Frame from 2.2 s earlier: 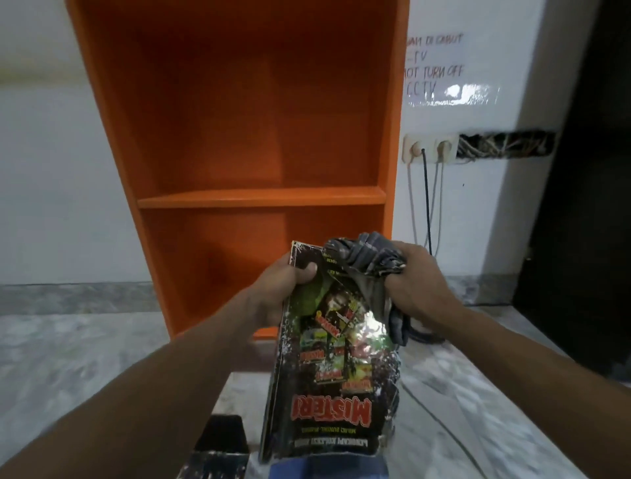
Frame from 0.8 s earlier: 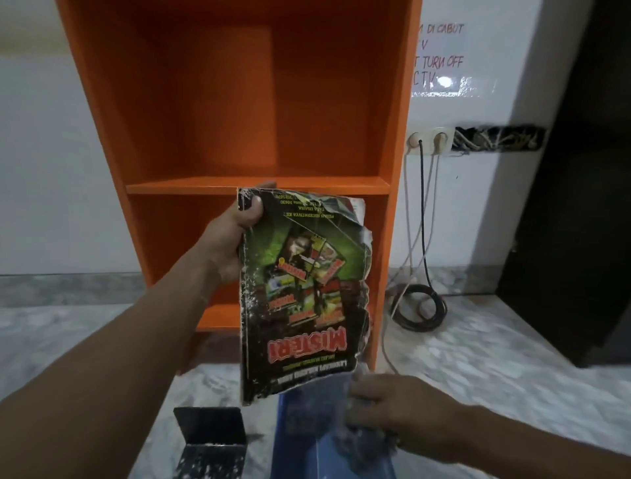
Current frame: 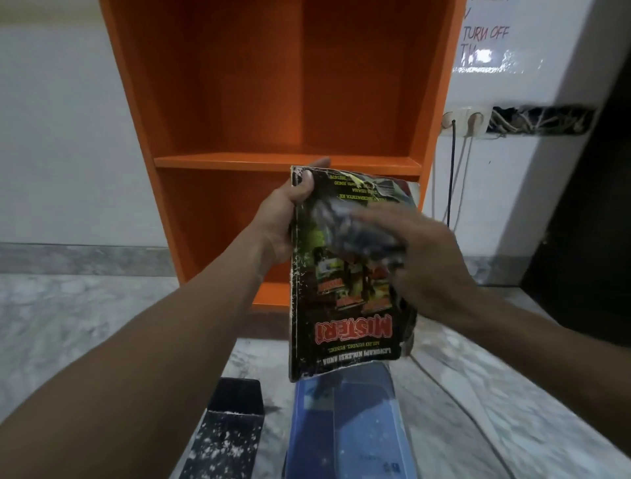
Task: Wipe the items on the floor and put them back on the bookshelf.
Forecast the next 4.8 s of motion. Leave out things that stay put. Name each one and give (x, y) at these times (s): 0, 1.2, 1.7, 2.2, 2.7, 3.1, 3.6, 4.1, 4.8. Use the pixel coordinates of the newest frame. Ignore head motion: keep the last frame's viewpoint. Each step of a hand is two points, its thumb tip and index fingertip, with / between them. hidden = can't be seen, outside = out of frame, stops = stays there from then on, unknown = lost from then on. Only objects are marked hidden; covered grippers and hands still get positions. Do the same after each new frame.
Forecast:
Misteri magazine: (351, 272) (347, 270) (323, 262) (328, 257) (329, 247) (357, 228) (345, 245) (334, 254) (321, 260)
gray plaid cloth: (357, 235) (375, 190) (342, 301) (344, 411) (331, 393) (357, 263) (435, 218) (433, 254) (400, 288)
left hand: (314, 178)/(332, 169) (299, 168)/(320, 163) (267, 167)/(290, 161) (278, 153)/(303, 152) (279, 149)/(302, 149) (315, 141)/(332, 139) (292, 184)/(294, 215) (301, 201)/(309, 186) (294, 194)/(301, 197)
right hand: (369, 249)/(355, 204) (383, 207)/(375, 163) (364, 299)/(333, 269) (355, 395)/(313, 383) (355, 394)/(321, 393) (333, 276)/(330, 245) (386, 264)/(383, 241) (386, 267)/(387, 264) (397, 278)/(375, 253)

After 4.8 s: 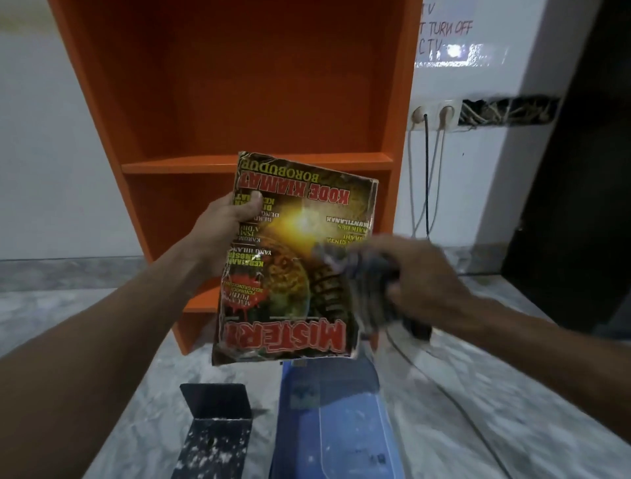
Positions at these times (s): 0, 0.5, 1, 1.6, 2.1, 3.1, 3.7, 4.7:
Misteri magazine: (296, 259) (304, 244) (302, 248) (295, 234) (296, 221) (279, 219) (296, 176) (250, 180)
gray plaid cloth: (367, 281) (335, 297) (321, 325) (311, 294) (320, 355) (337, 450) (328, 434) (328, 434)
left hand: (264, 194)/(272, 197) (257, 177)/(268, 183) (247, 171)/(270, 184) (233, 159)/(266, 171) (221, 143)/(258, 155) (207, 144)/(244, 156) (214, 185)/(219, 171) (224, 205)/(226, 204)
right hand: (369, 273)/(346, 248) (344, 294)/(317, 288) (329, 312)/(289, 308) (324, 281)/(303, 266) (323, 346)/(295, 331) (325, 422)/(328, 397) (360, 212)/(358, 203) (307, 201)/(352, 173)

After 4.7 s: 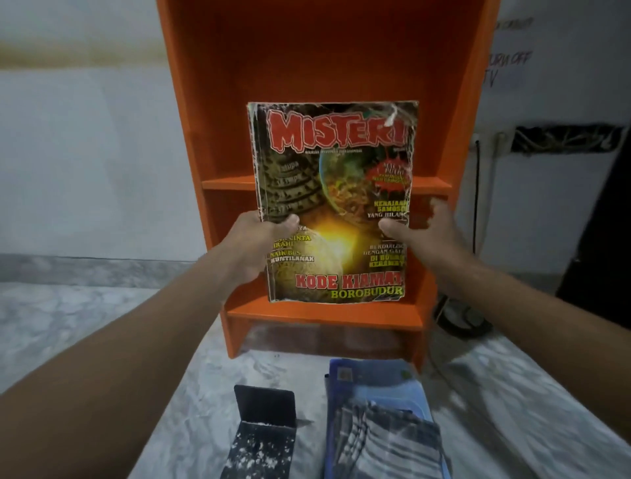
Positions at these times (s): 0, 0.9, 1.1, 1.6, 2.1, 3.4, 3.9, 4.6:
Misteri magazine: (335, 202) (229, 85) (225, 78) (238, 90) (246, 98) (228, 101) (236, 132) (236, 132)
gray plaid cloth: (386, 444) hidden hidden hidden hidden hidden hidden (370, 451)
left hand: (301, 222)/(301, 220) (209, 136)/(207, 135) (200, 123)/(200, 123) (209, 124)/(208, 129) (215, 126)/(210, 127) (210, 137)/(198, 155) (243, 267)/(237, 278) (349, 373)/(340, 354)
right hand: (379, 222)/(417, 198) (301, 130)/(309, 127) (294, 123)/(305, 121) (278, 125)/(279, 125) (243, 158)/(254, 147) (228, 175)/(241, 153) (275, 220)/(269, 223) outside/(374, 412)

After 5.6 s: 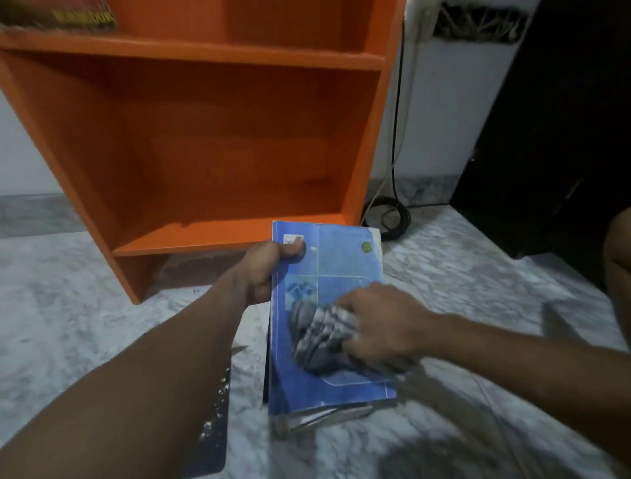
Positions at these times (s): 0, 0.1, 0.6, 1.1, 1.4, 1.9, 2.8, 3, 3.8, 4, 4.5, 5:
gray plaid cloth: (325, 338) (332, 261) (331, 315) (344, 196) (363, 285) (350, 361) (317, 209) (333, 420) (376, 217) (336, 239) (432, 185) (437, 116)
blue math textbook: (328, 314) (326, 303) (306, 245) (348, 241) (322, 246) (322, 236) (358, 226) (327, 225) (318, 218) (357, 161) (368, 199) (349, 219)
left hand: (302, 243)/(308, 248) (292, 229)/(300, 228) (257, 156)/(271, 177) (276, 127)/(298, 156) (265, 138)/(278, 168) (260, 120)/(286, 153) (283, 98)/(323, 136) (258, 101)/(290, 137) (256, 96)/(275, 106) (304, 79)/(316, 79) (288, 152)/(301, 163) (286, 142)/(295, 137)
right hand: (342, 338)/(338, 327) (353, 270)/(352, 262) (340, 314)/(321, 298) (367, 236)/(338, 190) (396, 296)/(364, 265) (384, 370)/(339, 343) (340, 241)/(301, 200) (348, 396)/(312, 388) (376, 238)/(366, 184) (312, 276)/(322, 188) (379, 229)/(372, 206) (413, 109)/(422, 115)

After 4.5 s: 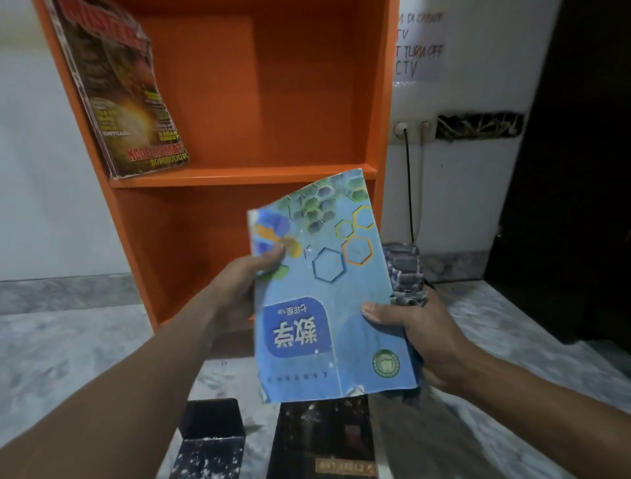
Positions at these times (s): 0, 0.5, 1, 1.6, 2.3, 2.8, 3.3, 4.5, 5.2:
gray plaid cloth: (404, 277) (402, 221) (401, 230) (362, 242) (333, 176) (320, 448) (337, 460) (336, 451) (336, 451)
blue math textbook: (330, 294) (322, 308) (314, 302) (328, 294) (332, 280) (315, 266) (301, 263) (296, 229) (145, 110)
left hand: (289, 249)/(303, 256) (288, 241)/(297, 237) (285, 238)/(295, 236) (286, 213)/(310, 225) (281, 190)/(321, 208) (253, 197)/(280, 212) (225, 212)/(252, 227) (271, 252)/(271, 250) (134, 191)/(133, 181)
right hand: (358, 315)/(357, 293) (384, 216)/(388, 222) (407, 252)/(388, 210) (383, 258)/(362, 208) (338, 204)/(324, 150) (327, 443)/(299, 424) (302, 409)/(312, 360) (329, 172)/(365, 125) (221, 156)/(229, 171)

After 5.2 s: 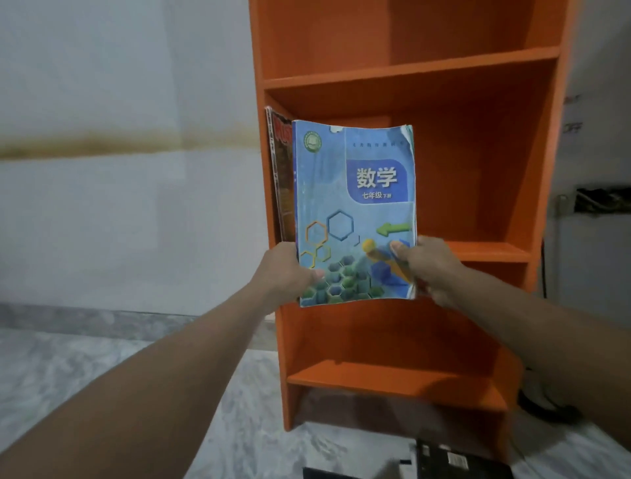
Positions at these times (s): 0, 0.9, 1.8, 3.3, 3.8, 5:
blue math textbook: (355, 212) (324, 182) (311, 185) (312, 237) (312, 237) hidden
black Cyber Law book: (461, 464) (461, 464) (461, 464) (461, 464) (461, 464) outside
left hand: (324, 269)/(320, 260) (301, 225)/(293, 223) (299, 222)/(284, 223) (376, 374)/(354, 379) (428, 458)/(421, 448) (425, 433)/(425, 450)
right hand: (389, 242)/(391, 253) (343, 198)/(346, 202) (316, 208)/(322, 211) (387, 349)/(388, 353) outside outside

